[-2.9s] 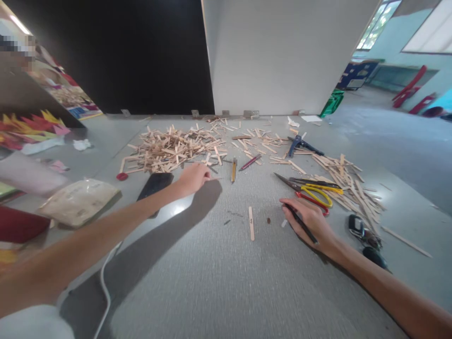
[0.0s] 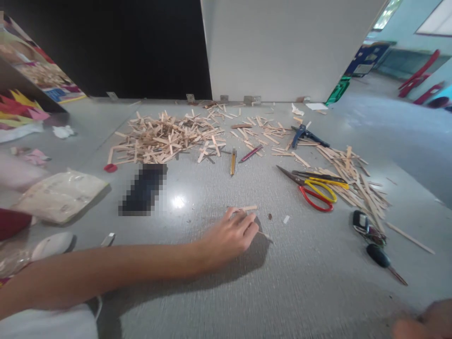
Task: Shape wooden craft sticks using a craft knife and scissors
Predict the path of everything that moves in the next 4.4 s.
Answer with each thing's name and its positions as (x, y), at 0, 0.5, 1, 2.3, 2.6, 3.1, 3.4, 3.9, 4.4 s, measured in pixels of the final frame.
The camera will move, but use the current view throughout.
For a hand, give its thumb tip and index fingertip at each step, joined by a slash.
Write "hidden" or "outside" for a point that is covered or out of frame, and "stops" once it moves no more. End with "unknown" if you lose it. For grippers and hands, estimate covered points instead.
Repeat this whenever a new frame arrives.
black pen: hidden hidden (361, 198) (288, 192) (294, 206) (292, 219) (291, 213) (301, 205) (292, 208)
slotted wooden craft stick: (246, 209) (229, 195) stops
plain wooden craft stick: (260, 233) (246, 214) (245, 220) (244, 212) (242, 212) (248, 215) (249, 214) (250, 214) hidden
left hand: (245, 227)/(250, 228) (231, 208)/(236, 211) (234, 230)/(242, 226) (239, 230)/(249, 227) (242, 221)/(249, 207) (248, 224)/(249, 228) (242, 214)/(245, 198) (235, 207)/(243, 184) (244, 245)/(274, 238)

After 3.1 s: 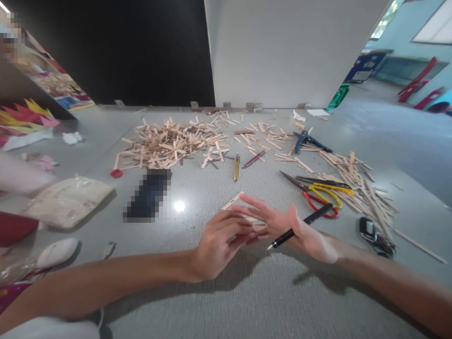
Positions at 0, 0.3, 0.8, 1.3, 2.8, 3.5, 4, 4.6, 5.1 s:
black pen: (300, 226) (298, 220) (308, 212) (299, 215) (286, 213) (287, 212) (286, 212) (283, 213) (293, 195)
left hand: (254, 231)/(255, 234) (247, 221)/(251, 204) (241, 213)/(249, 190) (251, 252)/(281, 246) (257, 256)/(259, 236) (256, 256)/(256, 237) (256, 255)/(256, 237) (255, 257)/(256, 237) (256, 265)/(258, 244)
right hand: (293, 197)/(239, 195) (290, 191)/(241, 192) (300, 181)/(244, 190) (284, 182)/(237, 198) (250, 214)/(265, 225) (248, 215)/(268, 224) (247, 214)/(268, 224) (246, 218)/(269, 226) (255, 195)/(274, 208)

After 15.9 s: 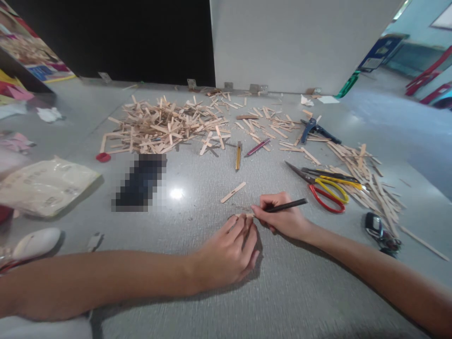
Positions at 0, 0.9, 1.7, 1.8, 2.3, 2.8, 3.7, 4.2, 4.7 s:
black pen: (284, 206) (284, 205) (249, 174) stops
yellow craft knife: (239, 156) (239, 156) (239, 156) (239, 156) (235, 160) (286, 141) (294, 205) (292, 206) (296, 210)
plain wooden craft stick: (251, 216) (257, 214) (259, 229) (259, 228) (259, 228) (260, 226) (256, 216) stops
left hand: (261, 253)/(256, 227) (259, 252)/(258, 228) (258, 254)/(268, 234) (256, 253)/(266, 233) (255, 252)/(267, 235) (250, 250)/(266, 234) (257, 256)/(266, 224) (256, 257)/(267, 224) (256, 258)/(271, 227)
right hand: (245, 207)/(266, 220) (257, 192)/(258, 193) (286, 170)/(276, 172) (278, 165)/(266, 167) (226, 152)/(229, 146) (270, 140)/(277, 153) (274, 204)/(261, 203) (263, 204)/(259, 205) (261, 204)/(268, 220)

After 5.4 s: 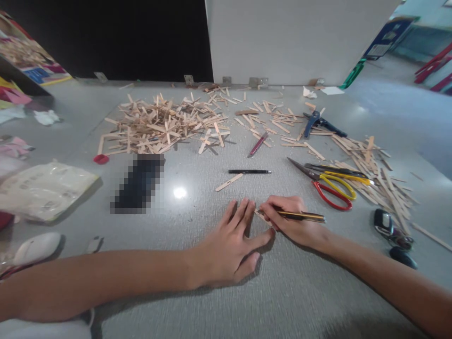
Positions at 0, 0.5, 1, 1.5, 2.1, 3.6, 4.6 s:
yellow craft knife: (295, 216) (294, 217) (295, 218) (297, 221) (300, 222) (298, 227) (300, 218)
left hand: (256, 256)/(273, 233) (259, 256)/(262, 233) (263, 260)/(251, 226) (264, 265)/(251, 219) (260, 268)/(249, 225) (263, 266)/(258, 221) (260, 268)/(255, 225)
right hand: (259, 204)/(272, 223) (260, 206)/(277, 221) (260, 206)/(278, 221) (263, 207)/(279, 223) (267, 204)/(279, 225) (264, 213)/(271, 227) (264, 205)/(279, 223)

